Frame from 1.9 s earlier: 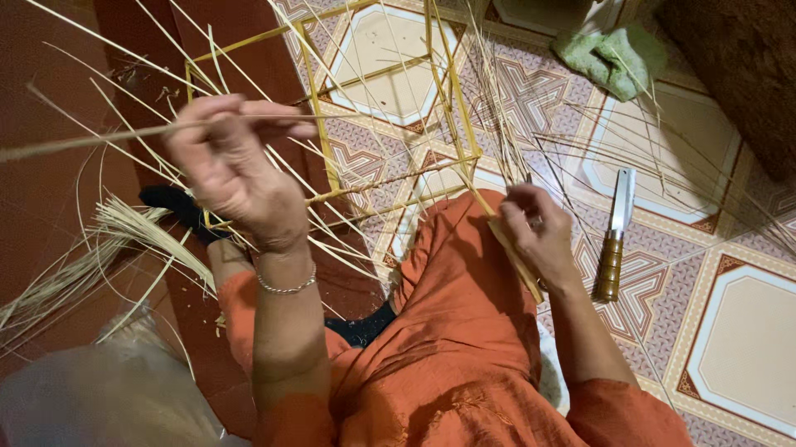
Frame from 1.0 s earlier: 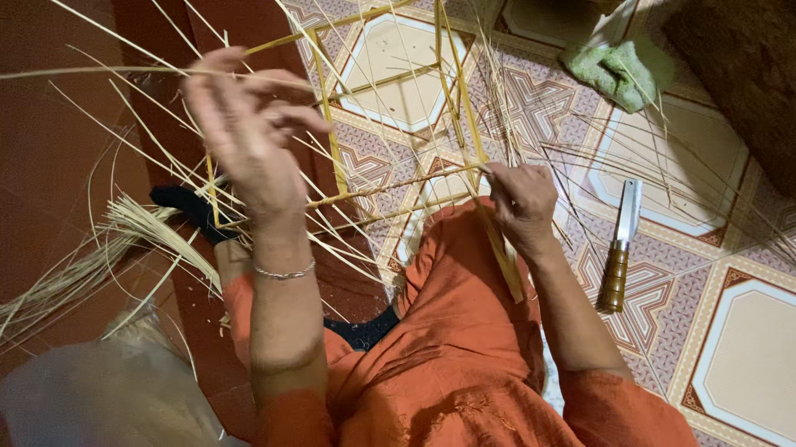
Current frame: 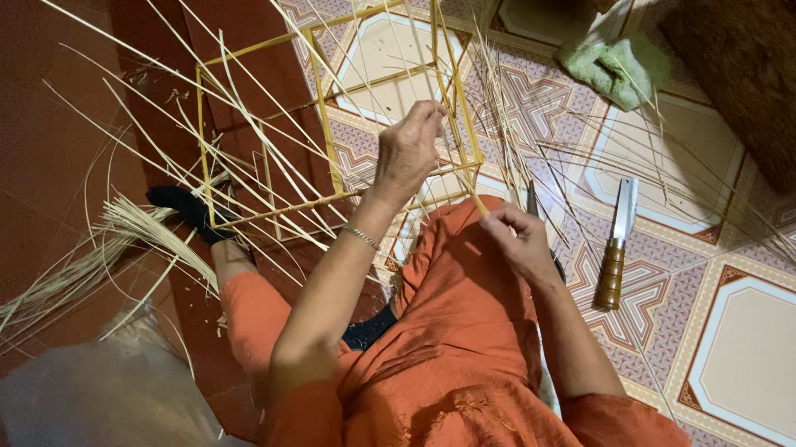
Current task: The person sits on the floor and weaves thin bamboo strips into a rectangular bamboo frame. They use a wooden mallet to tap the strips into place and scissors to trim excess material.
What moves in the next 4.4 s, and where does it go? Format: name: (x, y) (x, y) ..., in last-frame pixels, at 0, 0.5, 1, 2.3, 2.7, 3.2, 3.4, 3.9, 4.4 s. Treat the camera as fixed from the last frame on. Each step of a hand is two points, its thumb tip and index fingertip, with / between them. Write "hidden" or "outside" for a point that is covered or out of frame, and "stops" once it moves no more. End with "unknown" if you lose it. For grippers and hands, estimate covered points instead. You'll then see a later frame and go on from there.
yellow rectangular box frame: (340, 122) (339, 118) (296, 119) (285, 113) stops
long thin pale bamboo strip: (415, 43) (437, 70) (378, 66) hidden hidden (370, 69) (378, 80) (396, 104) hidden
flat tan binding strip: (486, 217) (503, 184) (464, 195) (400, 98) (405, 75) (401, 88) (410, 81) (422, 93) (415, 102)
left hand: (438, 110)/(446, 109) (448, 132)/(447, 134) (406, 137)/(409, 138) (408, 161)/(414, 152) (407, 163)/(412, 166) (414, 162)/(415, 161) (408, 159)/(409, 165) (418, 162)/(418, 159) (416, 162)/(413, 156)
right hand: (486, 221)/(484, 224) (503, 165)/(492, 168) (463, 166)/(455, 174) (394, 55)/(395, 75) (439, 73)/(428, 79) (419, 186)/(422, 180) (420, 185)/(424, 183) (413, 189)/(423, 182) (413, 192)/(421, 194)

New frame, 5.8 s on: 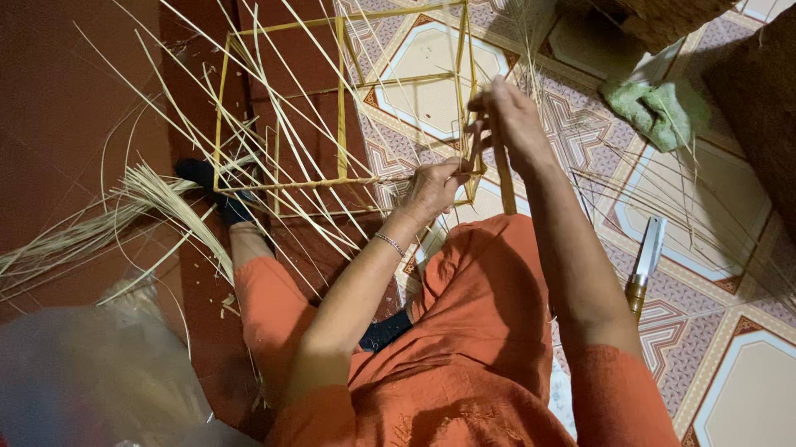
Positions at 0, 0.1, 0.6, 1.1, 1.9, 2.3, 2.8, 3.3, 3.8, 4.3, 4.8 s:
long thin pale bamboo strip: hidden hidden (483, 77) hidden hidden hidden (431, 72) (446, 76) (432, 63) (425, 60) (430, 65)
flat tan binding strip: (495, 130) (492, 129) (459, 133) (440, 151) (550, 82) (447, 119) (469, 190) (506, 165) (502, 115) (476, 140) (475, 139)
left hand: (458, 174)/(472, 169) (458, 174)/(474, 167) (461, 187)/(469, 178) (463, 189)/(469, 181) (451, 180)/(458, 147) (456, 173)/(465, 174) (466, 175)/(469, 154) (482, 178)/(480, 172) (473, 158)/(472, 171) stops
right hand: (493, 84)/(478, 104) (468, 82)/(467, 98) (435, 107)/(437, 94) (476, 198)/(480, 196) (469, 112)/(473, 112) (446, 115)/(445, 107) (483, 196)/(488, 194) (509, 174)/(512, 167) (520, 106)/(517, 101) (473, 132)/(471, 135) (482, 148)/(487, 138)

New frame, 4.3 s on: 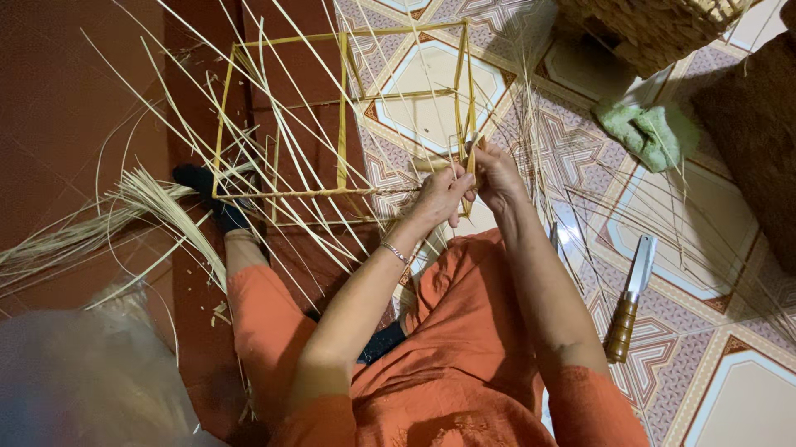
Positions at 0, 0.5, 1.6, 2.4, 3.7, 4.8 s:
long thin pale bamboo strip: (425, 77) (431, 82) (440, 91) (441, 90) (403, 90) (383, 111)
flat tan binding strip: (473, 155) (472, 155) (474, 159) (478, 163) (476, 251) (470, 259)
left hand: (470, 175)/(467, 186) (465, 173)/(466, 183) (470, 172)/(469, 181) (470, 172)/(469, 183) (480, 184)/(471, 172) (474, 170)/(472, 171)
right hand: (470, 147)/(468, 150) (479, 164)/(484, 154) (483, 174)/(486, 168) (501, 172)/(507, 169) (480, 288)/(474, 287) (489, 342)/(465, 302)

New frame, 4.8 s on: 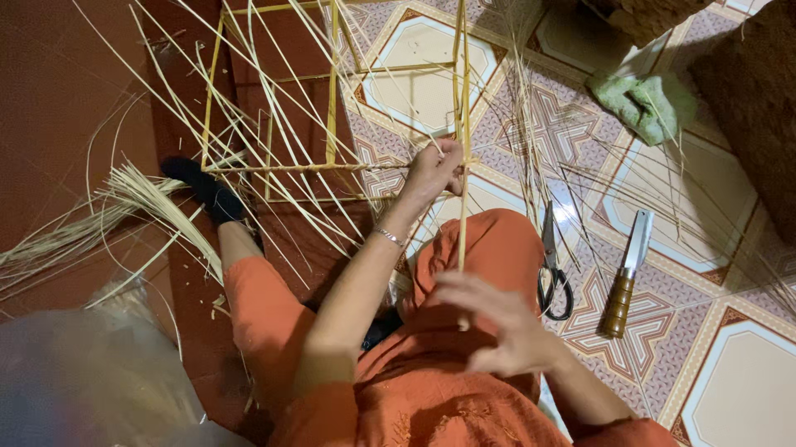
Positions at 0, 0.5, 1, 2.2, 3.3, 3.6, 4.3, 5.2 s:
yellow rectangular box frame: (336, 94) (337, 96) (338, 94) (335, 94) (346, 107) (344, 116) (336, 111) (329, 109)
long thin pale bamboo strip: (367, 93) (351, 88) (344, 80) (345, 93) hidden hidden hidden hidden
flat tan binding strip: (463, 242) (475, 249) (474, 245) (470, 255) (426, 247) (419, 239) (418, 244) (417, 256)
left hand: (463, 151)/(461, 152) (469, 171)/(463, 152) (479, 150)/(462, 156) (472, 132)/(464, 146) (444, 209)/(442, 209) (439, 207)/(442, 209) (436, 214)/(438, 212) (437, 217)/(444, 214)
right hand: (478, 326)/(455, 287) (467, 185)/(463, 199) (465, 185)/(462, 195) (471, 203)/(474, 221) (449, 162)/(441, 163) (449, 149)/(440, 153) (448, 109)/(445, 135) (545, 250)/(555, 253)

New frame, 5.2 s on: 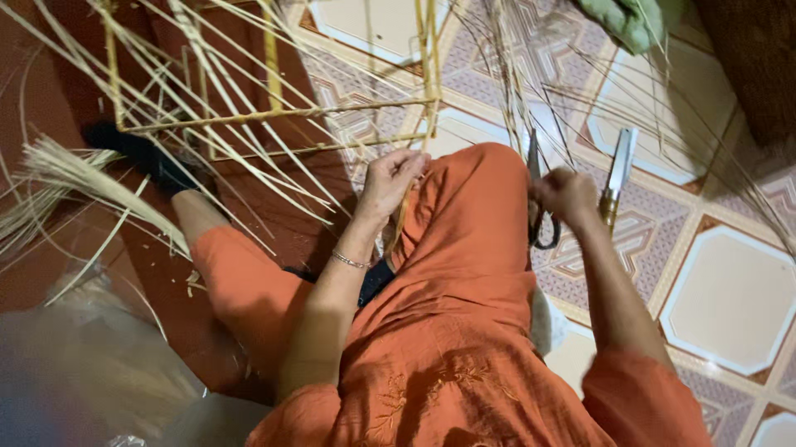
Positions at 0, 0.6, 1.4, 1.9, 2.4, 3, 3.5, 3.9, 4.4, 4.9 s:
flat tan binding strip: (403, 205) (429, 205) (424, 204) (430, 206) (435, 207) (422, 211) (405, 212) (415, 179) (405, 184) (371, 210)
black scissors: (539, 192) (539, 192) (539, 192) (548, 189) (549, 195) (553, 198) (578, 204) (526, 175) (520, 160) (505, 159)
left hand: (421, 159)/(427, 155) (442, 163)/(449, 160) (438, 168)/(444, 164) (438, 166)/(448, 165) (444, 177)/(449, 171) (429, 173)/(437, 168) (427, 141)/(432, 146) (444, 148)/(442, 143) (426, 159)/(428, 141) (426, 159)/(427, 145)
right hand: (535, 181)/(544, 183) (555, 207)/(559, 201) (609, 184)/(612, 182) (540, 203)/(546, 194) (537, 214)/(562, 201) (559, 199)/(549, 197) (578, 212)/(552, 200) (526, 185)/(519, 182) (515, 172)/(518, 159) (486, 162)/(511, 177)

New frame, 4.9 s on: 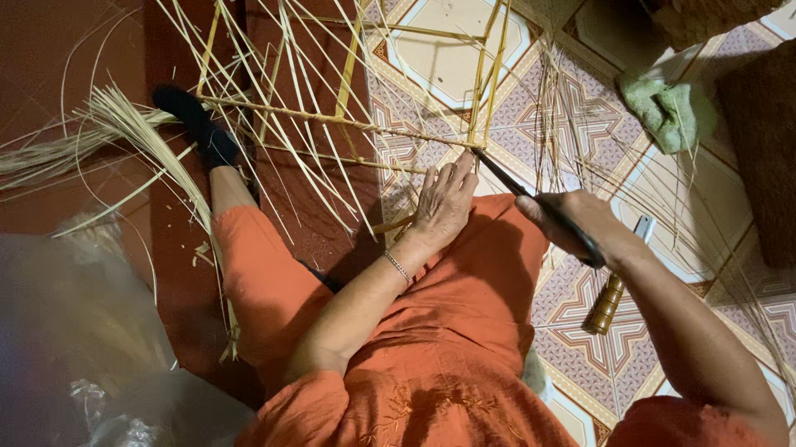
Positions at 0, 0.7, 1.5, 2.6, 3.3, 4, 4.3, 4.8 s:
yellow rectangular box frame: (352, 67) (352, 67) (352, 67) (352, 67) (375, 97) (378, 100) (380, 100) (345, 112)
flat tan binding strip: (400, 223) (421, 211) (402, 245) (397, 251) (507, 88) (506, 88) (508, 93) (467, 132)
black scissors: (540, 206) (526, 212) (580, 245) (544, 281) stops
small bunch of thin bamboo strips: hidden hidden hidden hidden (260, 162) (278, 166) (250, 147) (265, 145)
left hand: (463, 191)/(468, 178) (469, 194)/(470, 189) (411, 207)/(410, 211) (252, 244)/(254, 231) (264, 177)/(283, 178) (307, 190)/(305, 186) (283, 172)/(265, 156) (295, 162)/(301, 156)
right hand: (520, 205)/(538, 226) (519, 205)/(521, 225) (567, 250)/(575, 238) (401, 261)/(400, 254) (495, 135)/(493, 149) (491, 148)/(486, 154) (483, 159)/(482, 165) (425, 162)/(416, 173)

